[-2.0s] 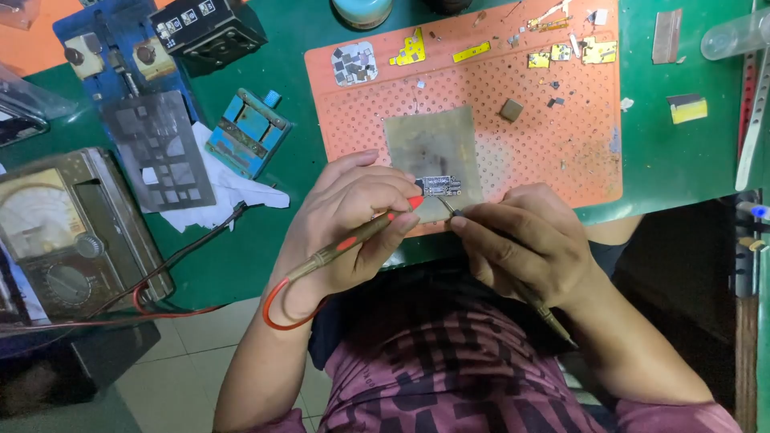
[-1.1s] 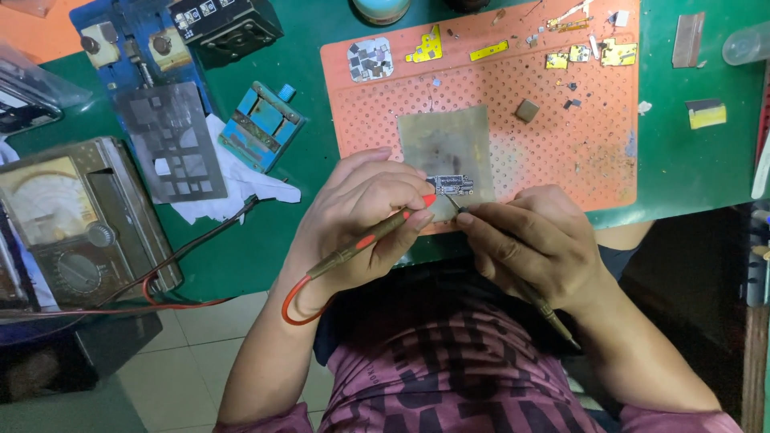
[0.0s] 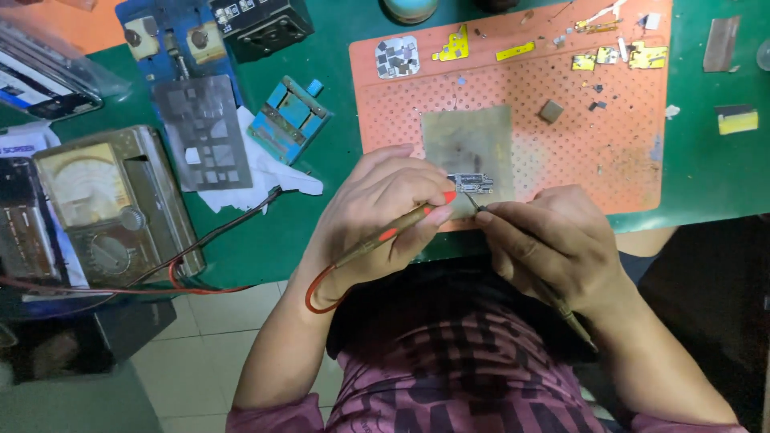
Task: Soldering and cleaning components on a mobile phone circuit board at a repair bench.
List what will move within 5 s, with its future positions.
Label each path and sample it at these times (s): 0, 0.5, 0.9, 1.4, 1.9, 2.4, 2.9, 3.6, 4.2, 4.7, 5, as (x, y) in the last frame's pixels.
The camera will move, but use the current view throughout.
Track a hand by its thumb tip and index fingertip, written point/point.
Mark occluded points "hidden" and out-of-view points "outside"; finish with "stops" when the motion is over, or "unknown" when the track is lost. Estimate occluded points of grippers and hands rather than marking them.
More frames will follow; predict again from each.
red multimeter probe: (395, 230) (394, 231) (394, 231) (396, 235) (394, 232) (394, 232) (403, 237) (404, 239) (404, 239) (401, 240) (381, 239)
black multimeter probe: (535, 277) (549, 279) (547, 278) (543, 286) (547, 282) (551, 276) (561, 259) (560, 261) (558, 268) (559, 267) (596, 256)
left hand: (442, 212)/(440, 202) (445, 211)/(441, 204) (446, 211)/(441, 204) (440, 226)/(441, 212) (441, 214)/(439, 205) (446, 213)/(439, 204) (455, 225)/(451, 208) (456, 228)/(452, 207) (452, 232)/(449, 212) (454, 233)/(449, 212) (438, 217)/(432, 210)
right hand: (490, 241)/(482, 222) (502, 242)/(495, 218) (499, 244)/(493, 221) (501, 241)/(493, 220) (501, 243)/(492, 218) (497, 238)/(489, 213) (507, 231)/(498, 205) (507, 235)/(498, 209) (503, 234)/(496, 214) (505, 235)/(498, 214) (547, 225)/(537, 199)

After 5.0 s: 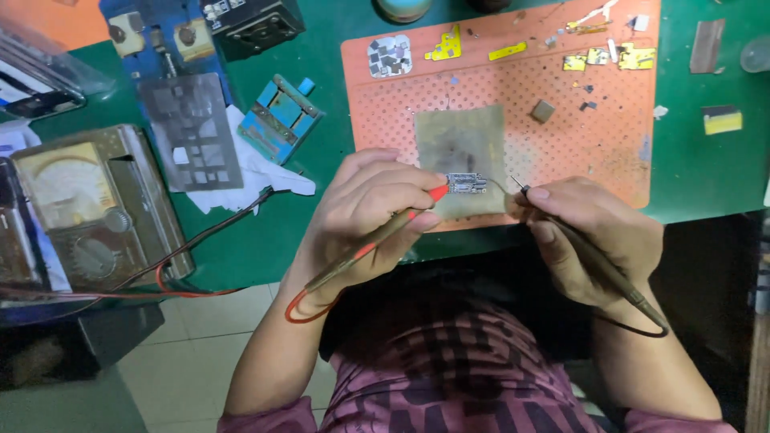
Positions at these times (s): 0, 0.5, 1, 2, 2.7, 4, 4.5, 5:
red multimeter probe: (377, 238) (393, 241) (400, 241) (402, 238) (404, 240) (400, 241) (402, 236) (403, 236)
black multimeter probe: (590, 254) (579, 270) (567, 264) (560, 259) (563, 264) (559, 272) (566, 272) (568, 272)
left hand: (434, 216)/(427, 208) (451, 225)/(444, 208) (457, 224)/(444, 206) (457, 217)/(443, 206) (458, 220)/(447, 205) (453, 222)/(445, 205) (453, 222)/(449, 204) (457, 224)/(453, 202)
right hand: (542, 223)/(532, 198) (532, 232)/(520, 209) (510, 226)/(510, 207) (505, 223)/(505, 207) (505, 226)/(505, 211) (506, 232)/(503, 212) (510, 230)/(509, 214) (511, 232)/(510, 213)

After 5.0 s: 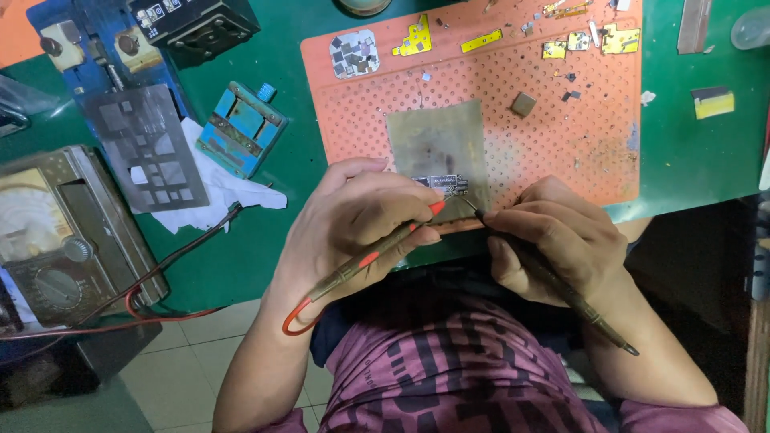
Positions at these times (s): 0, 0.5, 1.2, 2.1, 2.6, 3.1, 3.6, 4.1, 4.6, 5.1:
red multimeter probe: (378, 250) (378, 250) (376, 256) (375, 247) (376, 243) (338, 177) (289, 191) (272, 176) (322, 179) (345, 197)
black multimeter probe: (553, 280) (550, 279) (559, 275) (542, 280) (550, 276) (559, 244) (499, 204) (559, 231) (506, 219) (566, 264)
phone circuit board: (437, 184) (437, 184) (437, 184) (437, 184) (437, 184) (437, 184) (423, 192) (440, 218) (438, 186) (446, 181)
left hand: (434, 234)/(429, 211) (433, 234)/(428, 214) (427, 239)/(415, 222) (431, 232)/(426, 211) (435, 229)/(428, 205) (414, 174)/(415, 165) (378, 184)/(397, 167) (359, 172)/(382, 164) (403, 182)/(417, 178) (417, 199)/(427, 198)
right hand: (491, 240)/(490, 218) (488, 240)/(489, 215) (495, 236)/(491, 213) (482, 242)/(483, 221) (496, 241)/(495, 219) (514, 249)/(498, 208) (447, 204)/(458, 193) (486, 228)/(537, 242) (462, 211)/(473, 204) (518, 246)/(519, 202)

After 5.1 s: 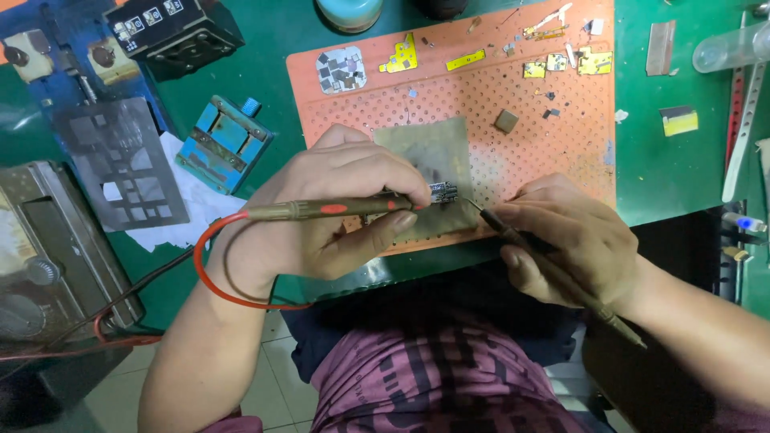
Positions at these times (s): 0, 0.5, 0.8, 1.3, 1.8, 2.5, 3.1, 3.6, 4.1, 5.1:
red multimeter probe: (337, 209) (352, 221) (356, 218) (369, 216) (368, 216) (368, 220) (376, 220) (367, 220) stops
black multimeter probe: (557, 273) (553, 274) (552, 272) (557, 271) (559, 272) (552, 276) (546, 288) (546, 279) stops
phone circuit board: (438, 192) (445, 188) (449, 187) (456, 187) (456, 188) (454, 189) (451, 199) (450, 192) stops
left hand: (410, 211)/(420, 209) (416, 202)/(432, 205) (430, 208)/(437, 200) (442, 208)/(443, 199) (441, 209)/(443, 201) (440, 209)/(444, 206) (429, 220)/(436, 215) (418, 199)/(442, 208) (413, 207)/(441, 208) (422, 208)/(442, 209)
right hand: (510, 256)/(509, 212) (494, 250)/(490, 230) (501, 249)/(492, 227) (503, 248)/(496, 224) (504, 249)/(496, 224) (495, 252)/(489, 225) (489, 269)/(481, 233) (487, 255)/(486, 227) stops

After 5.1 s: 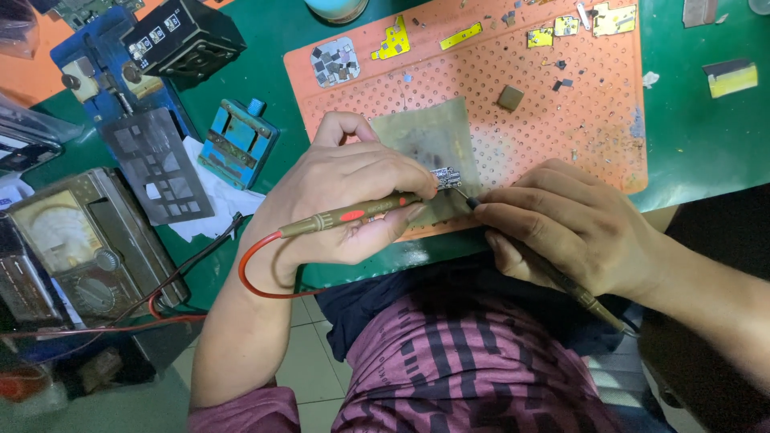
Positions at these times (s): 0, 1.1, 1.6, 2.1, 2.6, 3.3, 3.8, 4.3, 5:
red multimeter probe: (357, 213) (380, 210) (351, 222) (438, 332) (508, 344) (578, 287) stops
black multimeter probe: (545, 265) (551, 279) (569, 277) (528, 400) (553, 394) hidden hidden hidden hidden
phone circuit board: (443, 178) (437, 192) (442, 194) (416, 214) (412, 203) (533, 398) (493, 255) (477, 206) (469, 211)
left hand: (410, 196)/(430, 196) (408, 208)/(422, 212) (409, 224)/(425, 206) (476, 309)/(460, 310) (412, 231)/(402, 193) outside/(439, 405) (411, 248)/(408, 260) (446, 225)/(438, 158) (442, 231)/(435, 168)
right hand: (486, 240)/(481, 213) (489, 251)/(479, 218) (520, 259)/(502, 215) (460, 353)/(438, 333) (547, 396)/(564, 371) (552, 370)/(569, 210) (539, 292)/(544, 223) (526, 265)/(531, 186) (517, 262)/(516, 196)

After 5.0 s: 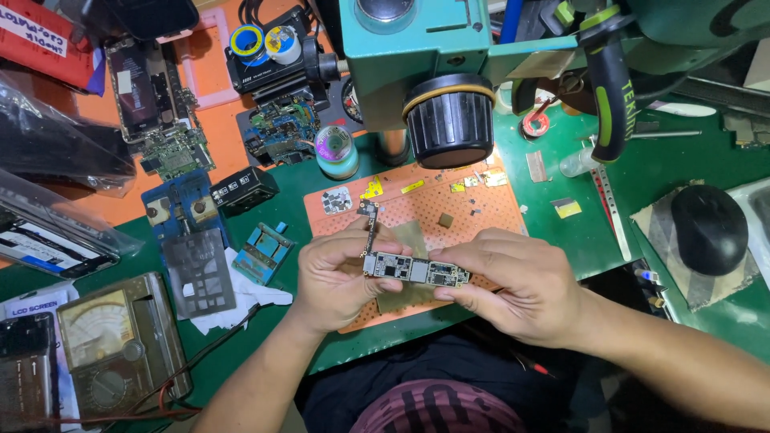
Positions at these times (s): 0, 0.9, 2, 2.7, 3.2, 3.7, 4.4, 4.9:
phone circuit board: (415, 269) (389, 254) (413, 282) (448, 254) (446, 261) (448, 262) (440, 278) (438, 284)
dark metal reballing stencil: (199, 273) (199, 273) (199, 273) (199, 273) (196, 260) (181, 258) (91, 258) (98, 256)
left hand: (403, 287)/(397, 251) (372, 260)/(381, 229) (405, 300)/(408, 267) (272, 278)/(230, 234) (230, 285)/(179, 262) (175, 296)/(152, 264) (16, 307)/(52, 278) (18, 305)/(36, 245)
right hand: (442, 295)/(436, 259) (452, 319)/(447, 279) (441, 330)/(442, 282) (464, 281)/(469, 263) (462, 293)/(467, 270) (463, 291)/(471, 270) (455, 305)/(457, 283) (455, 310)/(456, 286)

